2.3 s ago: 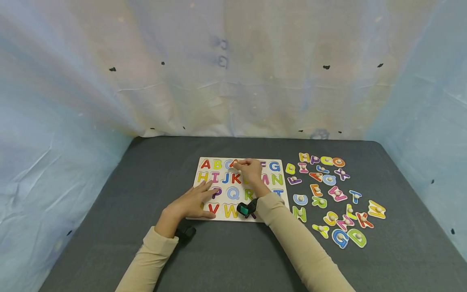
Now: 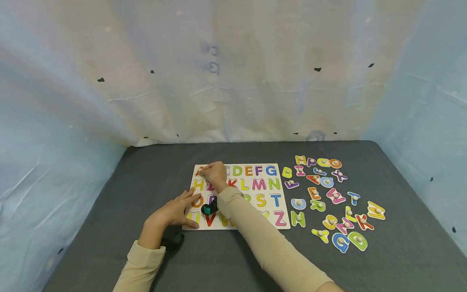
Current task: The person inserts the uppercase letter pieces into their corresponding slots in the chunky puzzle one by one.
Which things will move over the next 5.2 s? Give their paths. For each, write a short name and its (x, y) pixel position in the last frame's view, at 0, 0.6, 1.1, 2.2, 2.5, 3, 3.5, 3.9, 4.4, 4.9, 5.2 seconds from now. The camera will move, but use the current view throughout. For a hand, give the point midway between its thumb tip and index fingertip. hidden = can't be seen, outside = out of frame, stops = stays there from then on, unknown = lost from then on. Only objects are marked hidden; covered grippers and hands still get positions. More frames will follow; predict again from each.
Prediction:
yellow-green letter B piece: (287, 172) (287, 172) (287, 172) (287, 172) (287, 172) (286, 171) (275, 169) (265, 169) (248, 171) (236, 173) (229, 174)
right hand: (197, 172) (203, 171) (233, 165) (287, 169) (287, 171) (286, 171) (274, 167) (264, 168) (246, 170) (232, 171) (226, 172)

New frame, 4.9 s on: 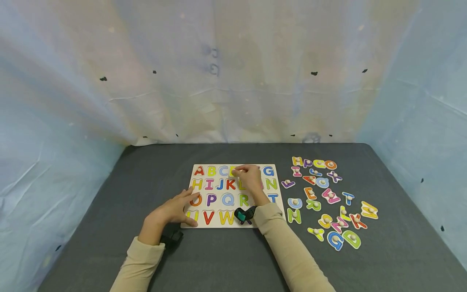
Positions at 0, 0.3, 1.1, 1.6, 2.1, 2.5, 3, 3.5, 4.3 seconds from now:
yellow-green letter B piece: (234, 171) (227, 172) (215, 168) (213, 169) (213, 169) (213, 170) (220, 169) stops
wooden alphabet puzzle board: (234, 195) (234, 195) (234, 195) (234, 195) (234, 195) (234, 195) (234, 195) (233, 194) (245, 195)
right hand: (230, 171) (224, 171) (211, 168) (208, 170) (208, 170) (208, 170) (212, 172) (242, 182) (297, 194)

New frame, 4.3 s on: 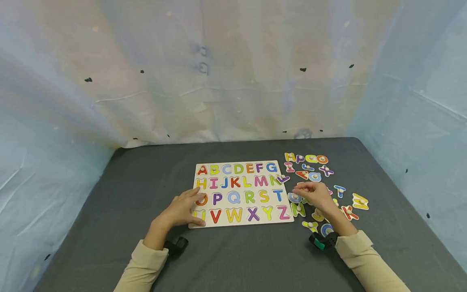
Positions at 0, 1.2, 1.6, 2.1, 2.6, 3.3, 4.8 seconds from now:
light blue letter C piece: (294, 197) (294, 197) (294, 197) (294, 197) (295, 198) (293, 191) (235, 171)
purple letter F piece: (283, 178) (283, 179) (291, 181) stops
yellow-green letter Y piece: (311, 226) (311, 226) (311, 226) (316, 240) (320, 244) stops
right hand: (291, 190) (283, 179) (291, 179) (295, 193) (294, 198) (291, 192) (233, 169)

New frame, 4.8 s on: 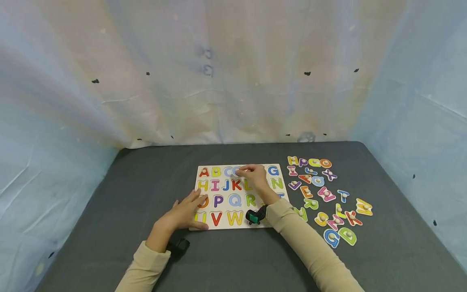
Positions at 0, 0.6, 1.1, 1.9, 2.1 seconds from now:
right hand: (234, 171) (224, 170) (225, 171) (234, 177) unknown

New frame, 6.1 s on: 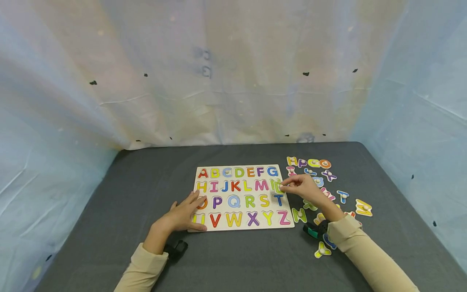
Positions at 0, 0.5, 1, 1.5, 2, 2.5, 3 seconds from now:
green letter D piece: (278, 187) (256, 179) (242, 173) stops
right hand: (279, 189) (254, 179) (240, 173) (236, 171) (236, 172) (239, 172) (248, 171)

